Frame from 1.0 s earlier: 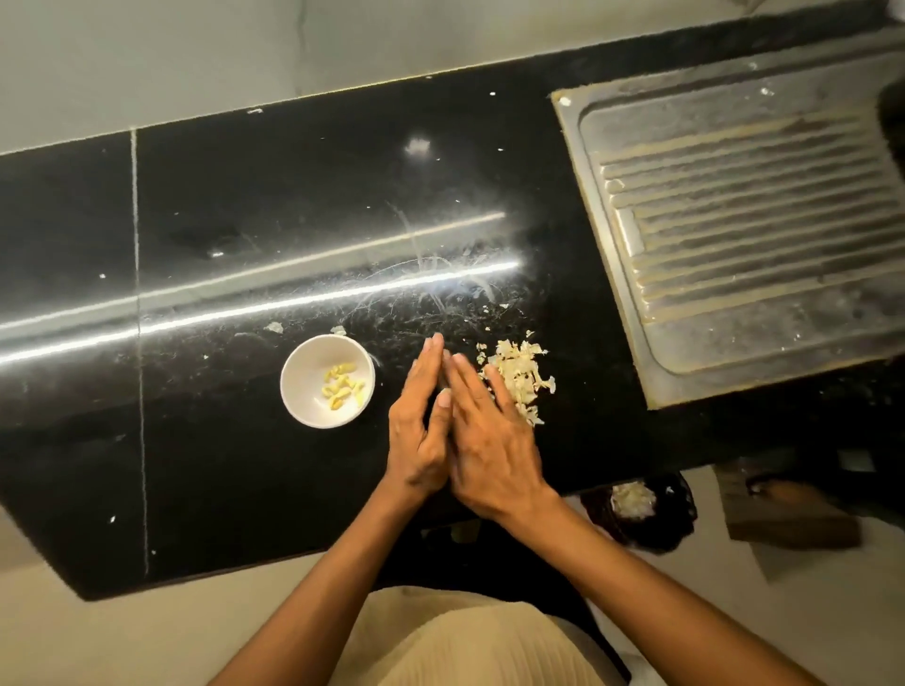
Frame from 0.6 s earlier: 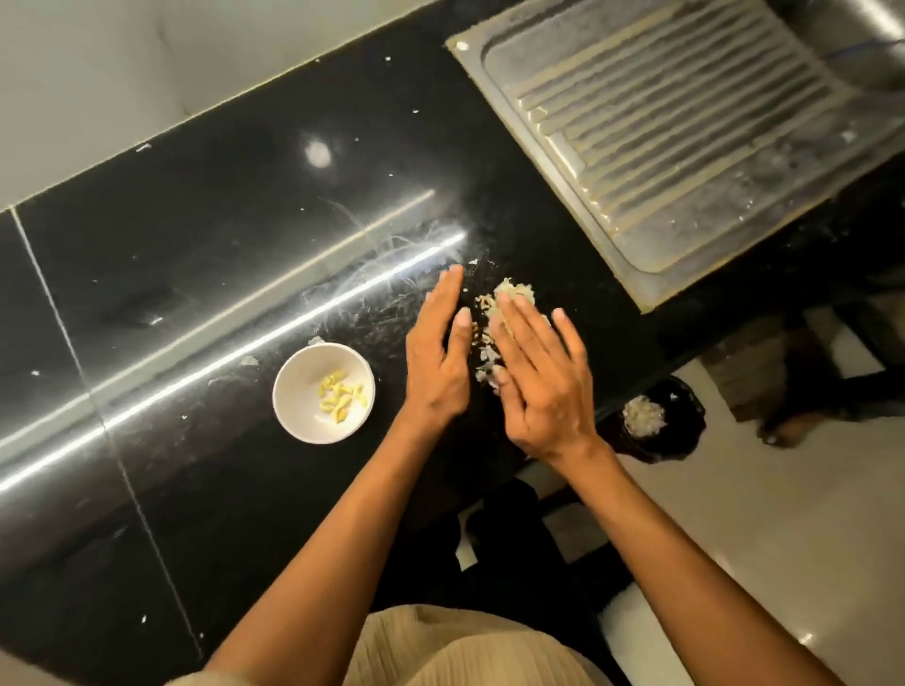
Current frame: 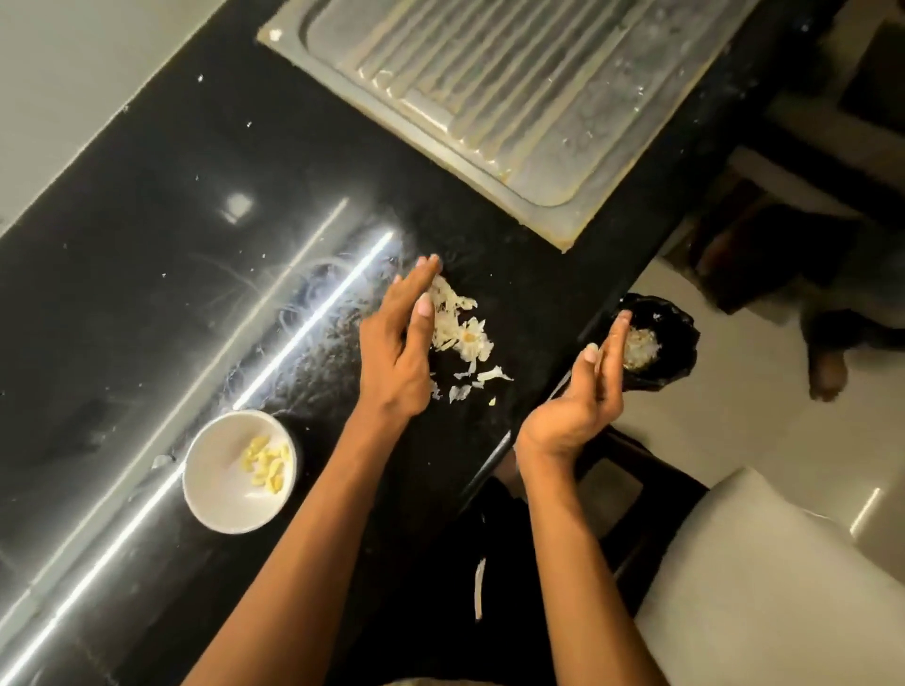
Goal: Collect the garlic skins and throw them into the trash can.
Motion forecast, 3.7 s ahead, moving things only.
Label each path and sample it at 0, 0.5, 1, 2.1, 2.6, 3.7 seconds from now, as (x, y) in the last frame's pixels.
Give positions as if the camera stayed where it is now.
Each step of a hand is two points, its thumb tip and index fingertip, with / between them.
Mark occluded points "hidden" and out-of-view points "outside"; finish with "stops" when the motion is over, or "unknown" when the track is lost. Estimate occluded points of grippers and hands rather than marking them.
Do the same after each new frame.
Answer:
pile of garlic skins: (461, 334) (466, 346) (516, 382) (520, 407) (532, 401) (548, 414)
left hand: (428, 293)/(437, 263) (411, 272)/(421, 242) (493, 348)/(519, 322) (495, 344)/(515, 314) (520, 374)/(542, 343) (542, 395)/(561, 365)
right hand: (583, 345)/(611, 321) (576, 370)/(601, 338) (578, 394)/(598, 355) (585, 401)/(595, 360) (581, 410)/(581, 366) (576, 428)/(576, 381)

